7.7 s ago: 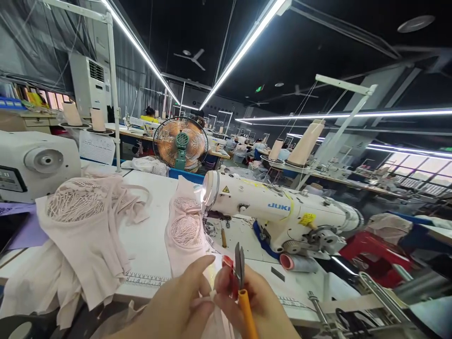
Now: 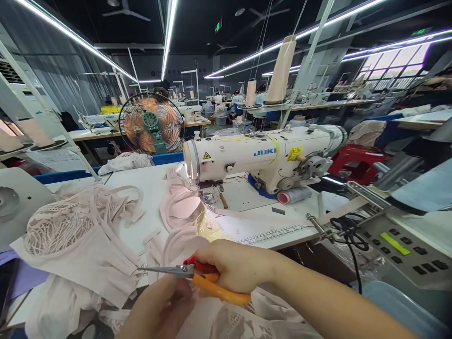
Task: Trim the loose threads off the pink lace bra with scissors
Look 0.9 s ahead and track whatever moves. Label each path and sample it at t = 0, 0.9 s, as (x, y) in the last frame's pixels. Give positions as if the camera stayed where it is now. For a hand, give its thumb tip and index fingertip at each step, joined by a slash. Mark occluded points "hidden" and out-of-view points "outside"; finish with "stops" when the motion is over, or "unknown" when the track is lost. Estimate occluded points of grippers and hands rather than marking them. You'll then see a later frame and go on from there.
pink lace bra: (189, 264) (200, 264)
left hand: (189, 310)/(189, 296) (202, 295)/(184, 307)

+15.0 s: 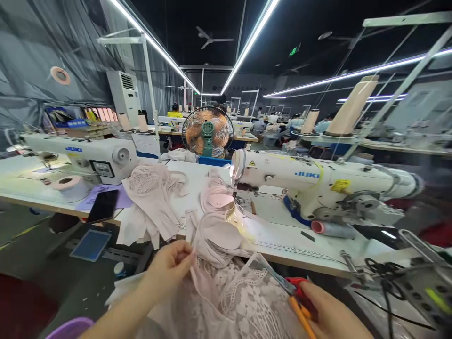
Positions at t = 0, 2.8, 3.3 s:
orange and red handled scissors: (291, 292) (255, 234) (285, 241)
pink lace bra: (218, 268) (229, 242) (254, 254)
right hand: (295, 305)/(297, 306) (250, 248)/(258, 243) (278, 251)/(283, 251)

